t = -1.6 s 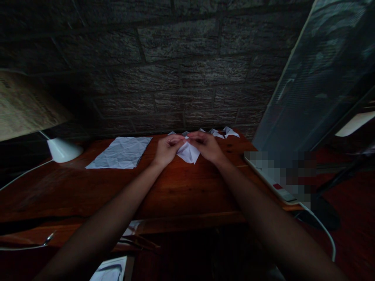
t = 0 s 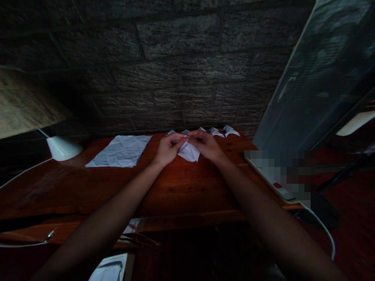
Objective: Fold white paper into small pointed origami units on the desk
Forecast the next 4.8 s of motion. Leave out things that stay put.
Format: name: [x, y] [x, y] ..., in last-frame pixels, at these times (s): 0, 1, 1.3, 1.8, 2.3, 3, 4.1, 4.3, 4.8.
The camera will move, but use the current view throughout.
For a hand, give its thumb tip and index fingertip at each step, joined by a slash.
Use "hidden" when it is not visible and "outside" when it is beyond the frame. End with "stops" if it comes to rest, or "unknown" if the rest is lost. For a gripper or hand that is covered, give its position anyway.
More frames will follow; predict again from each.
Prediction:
partly folded white origami paper: [189, 151] [193, 141] [193, 138] [190, 138] [186, 141] [183, 145] [186, 148] stops
left hand: [188, 139]/[187, 138] [183, 135]/[185, 135] [186, 136]/[186, 135] [187, 136]/[184, 128] [186, 141]/[184, 126] [181, 142]/[185, 133] [183, 142]/[184, 135] [184, 142]/[186, 135] [182, 144]/[187, 137]
right hand: [185, 139]/[185, 137] [193, 135]/[194, 133] [195, 132]/[197, 131] [193, 133]/[195, 132] [188, 137]/[191, 135] [186, 140]/[188, 139] [188, 139]/[188, 141] stops

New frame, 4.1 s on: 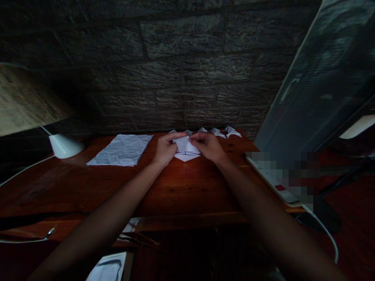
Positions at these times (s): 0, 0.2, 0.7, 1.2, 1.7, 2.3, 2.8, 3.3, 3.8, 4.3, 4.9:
left hand: [184, 142]/[186, 135] [185, 142]/[187, 135] [183, 144]/[189, 137] [185, 144]/[190, 138] [182, 141]/[186, 135] [183, 133]/[186, 131] [186, 139]/[185, 134] [180, 130]/[185, 132] [183, 136]/[183, 135] [179, 130]/[181, 133] [182, 137]/[179, 134]

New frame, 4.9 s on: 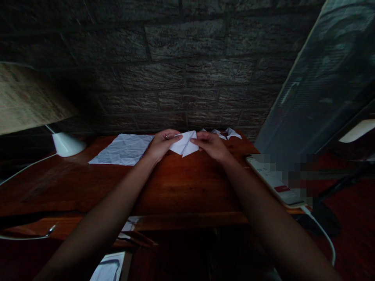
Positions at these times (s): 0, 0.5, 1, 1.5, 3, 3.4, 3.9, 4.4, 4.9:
partly folded white origami paper: [185, 144] [187, 150] [188, 153] [190, 156] [189, 144] [184, 136] [187, 139] [189, 138] [185, 138]
left hand: [183, 137]/[181, 135] [190, 145]/[191, 138] [189, 143]/[192, 139] [193, 152]/[195, 143] [189, 146]/[189, 142] [185, 137]/[185, 136] [189, 140]/[187, 136] [190, 139]/[188, 137] [184, 136]/[183, 132]
right hand: [191, 139]/[191, 139] [191, 139]/[191, 144] [190, 140]/[190, 144] [188, 143]/[188, 144] [192, 138]/[194, 136] [190, 137]/[193, 139] [196, 130]/[198, 137] [201, 126]/[199, 138] [192, 137]/[193, 142]

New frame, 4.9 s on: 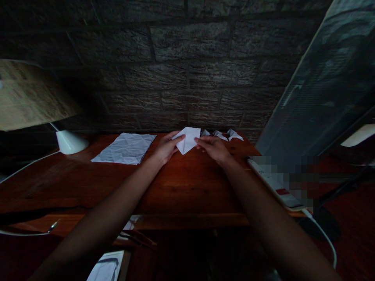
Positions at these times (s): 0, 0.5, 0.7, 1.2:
right hand: [194, 138]/[195, 143] [198, 135]/[199, 133] stops

